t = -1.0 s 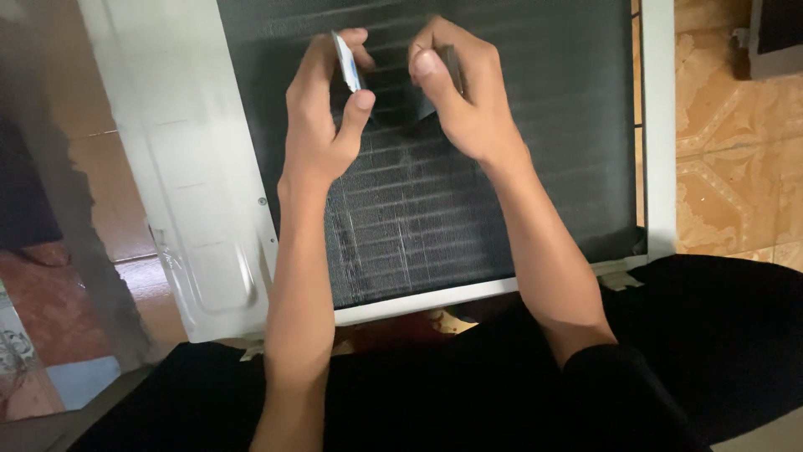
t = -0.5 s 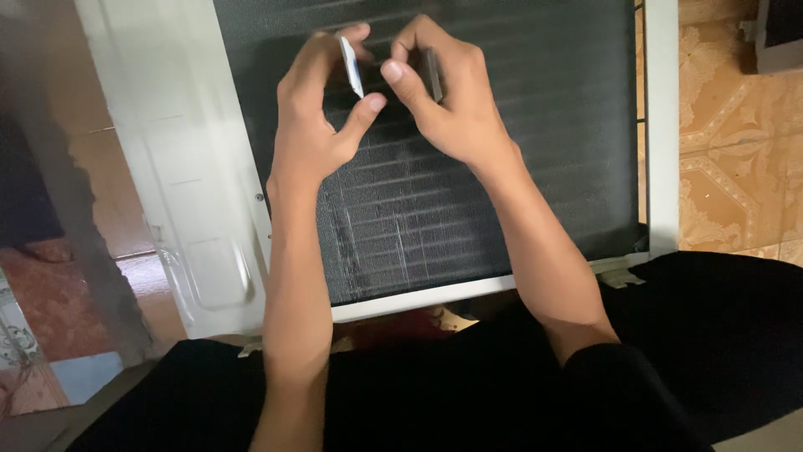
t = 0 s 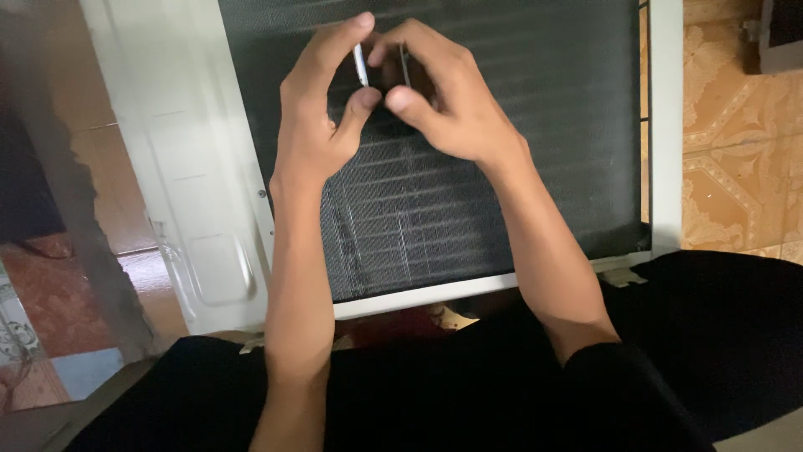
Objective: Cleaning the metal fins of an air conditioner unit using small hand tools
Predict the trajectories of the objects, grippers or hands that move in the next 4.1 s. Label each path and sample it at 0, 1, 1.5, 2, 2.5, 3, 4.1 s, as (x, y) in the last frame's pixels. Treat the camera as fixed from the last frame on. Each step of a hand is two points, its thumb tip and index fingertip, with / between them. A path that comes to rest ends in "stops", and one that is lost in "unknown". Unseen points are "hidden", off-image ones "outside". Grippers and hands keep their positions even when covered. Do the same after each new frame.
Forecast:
fin comb with white and blue handle: (360, 65) (366, 65) (355, 64) (344, 63) (354, 67) (341, 64) (360, 63)
dark gray fin comb: (405, 67) (403, 56) (405, 55) (447, 55) (420, 51) (453, 48) (421, 56)
left hand: (389, 87)/(370, 25) (397, 97)/(375, 24) (397, 108)/(359, 22) (397, 111)/(339, 18) (399, 115)/(356, 23) (396, 110)/(330, 17) (398, 110)/(361, 17)
right hand: (385, 99)/(376, 64) (388, 81)/(386, 72) (392, 80)/(386, 70) (463, 79)/(425, 55) (416, 76)/(398, 64) (469, 57)/(434, 49) (409, 81)/(402, 76)

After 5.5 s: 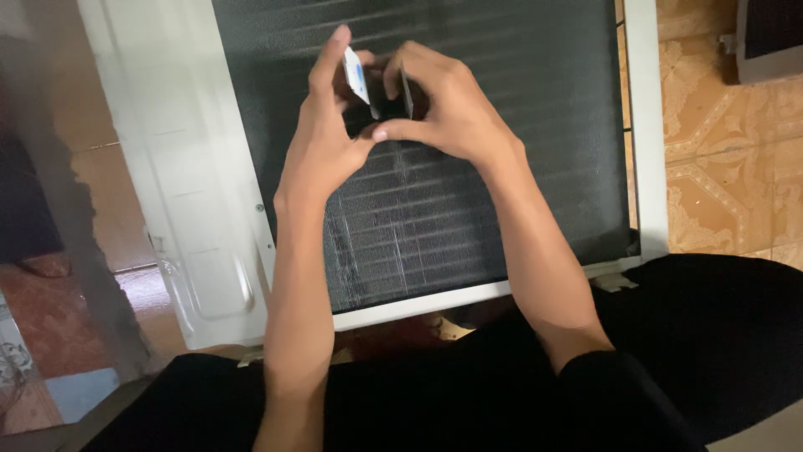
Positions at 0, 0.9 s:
dark gray fin comb: (406, 94) (439, 79)
left hand: (384, 132)/(340, 42) (389, 127)/(324, 35)
right hand: (372, 140)/(396, 96) (387, 97)/(408, 85)

